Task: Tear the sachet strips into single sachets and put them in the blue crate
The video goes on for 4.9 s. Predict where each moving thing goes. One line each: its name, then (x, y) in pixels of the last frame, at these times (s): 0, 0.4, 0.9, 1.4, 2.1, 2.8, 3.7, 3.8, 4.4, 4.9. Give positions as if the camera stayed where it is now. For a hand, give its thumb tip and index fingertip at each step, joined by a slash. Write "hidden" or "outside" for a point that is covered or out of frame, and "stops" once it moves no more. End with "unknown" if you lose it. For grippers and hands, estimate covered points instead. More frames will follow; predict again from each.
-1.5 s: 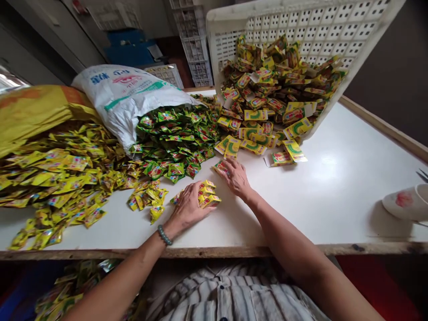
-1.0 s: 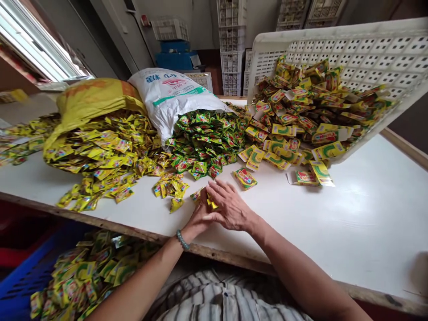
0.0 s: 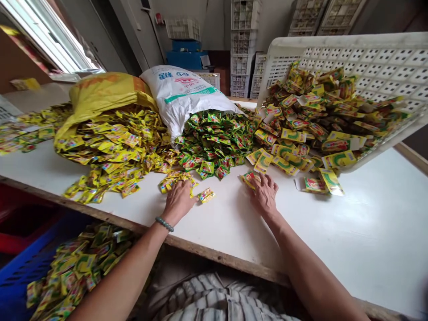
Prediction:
small yellow-green carton: (251, 180) (255, 179) (255, 179) (255, 179) (255, 179) (255, 179) (238, 187) (237, 184) (238, 196) (239, 197)
yellow sachet: (206, 195) (225, 180) (234, 187) (228, 195) (257, 184) (256, 183) (257, 190) (257, 188) (265, 183) (259, 179)
green sachet: hidden hidden hidden (225, 180) (239, 179) (248, 181) (249, 192) (249, 190) (255, 186) (251, 184)
left hand: (197, 195)/(193, 189) (215, 189)/(218, 176) (233, 191)/(238, 182) (233, 191)/(231, 190) (243, 178)/(234, 175) (254, 175)/(245, 175) (241, 187)/(238, 183) (245, 186)/(240, 177) (250, 192)/(246, 186) (251, 195)/(249, 188)
right hand: (249, 188)/(249, 179) (234, 191)/(230, 178) (235, 189)/(239, 183) (234, 187)/(234, 188) (252, 178)/(254, 179) (256, 176)/(255, 178) (250, 185)/(253, 186) (248, 183)/(252, 185) (254, 182)/(257, 183) (251, 178)/(257, 180)

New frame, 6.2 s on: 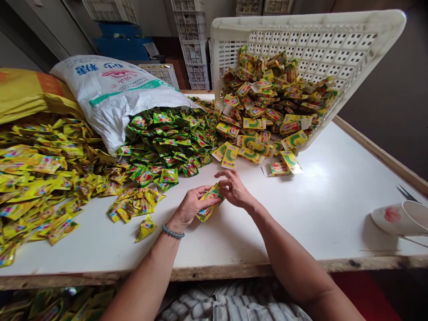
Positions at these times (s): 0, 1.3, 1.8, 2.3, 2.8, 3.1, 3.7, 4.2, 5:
small yellow-green carton: (209, 202) (202, 199) (206, 201) (206, 203) (202, 202) (205, 200) (204, 201) (195, 205) hidden
small yellow-green carton: (230, 156) (230, 156) (230, 156) (230, 156) (230, 156) (230, 156) (230, 156) (230, 156) (210, 185)
yellow sachet: (146, 228) (146, 228) (146, 228) (146, 228) (146, 228) (146, 228) (146, 228) (146, 228) (155, 216)
left hand: (220, 200)/(219, 190) (206, 188)/(196, 181) (212, 191)/(207, 183) (212, 193)/(208, 186) (205, 186)/(200, 181) (207, 187)/(204, 181) (205, 186)/(206, 181) (201, 187)/(200, 182) (164, 215)/(157, 212)
right hand: (217, 188)/(216, 192) (208, 184)/(209, 190) (209, 186)/(213, 188) (211, 184)/(211, 191) (207, 184)/(205, 189) (210, 183)/(207, 182) (209, 186)/(205, 187) (199, 192)/(195, 188) (207, 194)/(203, 182)

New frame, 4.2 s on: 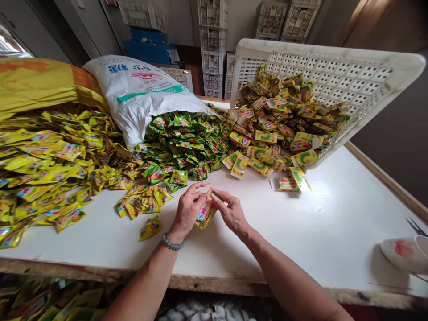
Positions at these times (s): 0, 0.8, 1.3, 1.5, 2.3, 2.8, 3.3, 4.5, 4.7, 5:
small yellow-green carton: (239, 165) (218, 193) (220, 204) (220, 204) (220, 204) (220, 204) (224, 208) (220, 208) (216, 211) (216, 207)
yellow sachet: (151, 228) (162, 217) (150, 217) (166, 214) (230, 198) (229, 197) (246, 188) (236, 192) (231, 193) hidden
green sachet: hidden hidden hidden hidden (180, 175) (221, 200) (240, 188) (230, 194) hidden hidden
left hand: (213, 194)/(211, 188) (170, 217)/(164, 213) (161, 213)/(159, 215) (175, 208)/(170, 210) (182, 175)/(180, 173) (229, 191)/(223, 188) (212, 213)/(225, 198) (229, 213)/(226, 200) (228, 211)/(225, 200) (230, 206)/(225, 198)
right hand: (210, 198)/(206, 194) (214, 201)/(212, 188) (156, 217)/(171, 219) (171, 207)/(180, 208) (226, 195)/(231, 196) (227, 196)/(231, 196) (245, 183)/(247, 182) (233, 192)/(235, 185) (228, 195)/(228, 190) (228, 192)/(227, 187)

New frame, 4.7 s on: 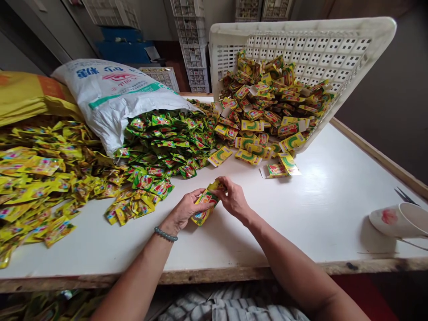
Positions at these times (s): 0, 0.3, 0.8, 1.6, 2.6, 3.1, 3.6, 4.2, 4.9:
small yellow-green carton: (205, 206) (205, 202) (202, 196) (200, 205) (205, 224) (176, 231) hidden hidden hidden
small yellow-green carton: (289, 164) (289, 164) (289, 164) (289, 164) (289, 164) (242, 175) (169, 192) (144, 238) (149, 227)
green sachet: hidden hidden hidden hidden hidden hidden hidden (182, 174) (178, 187)
left hand: (216, 204)/(214, 194) (217, 199)/(213, 191) (209, 190)/(197, 176) (206, 191)/(198, 184) (217, 208)/(217, 200) (191, 217)/(193, 211) unknown
right hand: (215, 188)/(215, 184) (216, 186)/(214, 180) (213, 182)/(214, 176) (205, 188)/(207, 192) (245, 166)/(240, 169) (242, 170)/(243, 161) (167, 184)/(172, 195) (179, 177)/(182, 175) (171, 186)/(187, 191)

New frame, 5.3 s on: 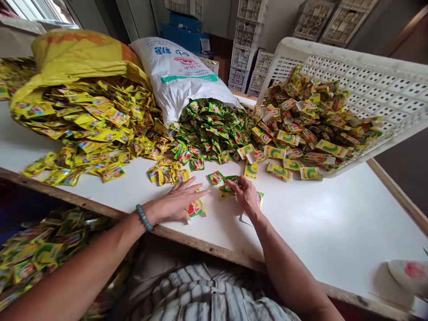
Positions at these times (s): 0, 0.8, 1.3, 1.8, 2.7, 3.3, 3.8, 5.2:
small yellow-green carton: (195, 209) (220, 204) (227, 194) (223, 191) (224, 192) (220, 188) (221, 191) (214, 195)
green sachet: (231, 184) (231, 188) (238, 182) (240, 180) hidden hidden hidden hidden
left hand: (192, 217)/(206, 194) (224, 198)/(217, 192) (230, 191)/(227, 182) (228, 191)/(228, 180) (231, 194)/(229, 180) (224, 184)/(216, 173) (223, 183)/(214, 174) (219, 182)/(214, 175)
right hand: (228, 180)/(238, 189) (229, 184)/(235, 188) (236, 177)/(244, 185) (241, 175)/(245, 180) (230, 177)/(229, 178) (225, 181)/(223, 185) (226, 179)/(225, 189) (215, 190)/(214, 175)

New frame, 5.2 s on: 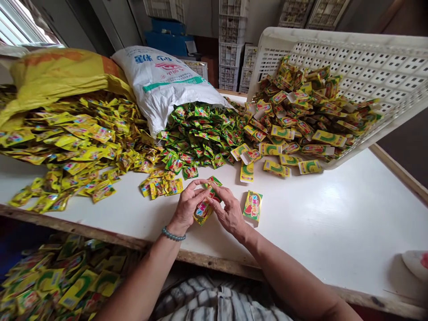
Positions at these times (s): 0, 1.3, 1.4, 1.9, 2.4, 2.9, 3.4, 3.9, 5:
small yellow-green carton: (252, 208) (252, 208) (252, 208) (252, 208) (252, 208) (252, 208) (227, 204) (226, 195) (226, 206)
green sachet: (215, 183) (215, 183) (215, 183) (216, 185) (221, 186) (257, 172) (256, 174) (243, 181) (233, 185)
yellow sachet: (175, 186) (175, 186) (175, 186) (197, 183) (211, 186) (251, 175) (249, 175) (237, 183) (229, 187)
left hand: (211, 190)/(207, 183) (151, 204)/(150, 198) (167, 199)/(170, 189) (195, 177)/(194, 173) (216, 185)/(205, 177) (232, 199)/(242, 185) (222, 213)/(220, 197) (226, 192)/(215, 190) (236, 209)/(229, 201)
right hand: (207, 199)/(206, 183) (232, 211)/(234, 191) (229, 202)/(230, 188) (218, 191)/(212, 190) (225, 184)/(227, 180) (259, 167)/(260, 170) (251, 169)/(250, 170) (237, 179)/(238, 178) (226, 188)/(231, 185)

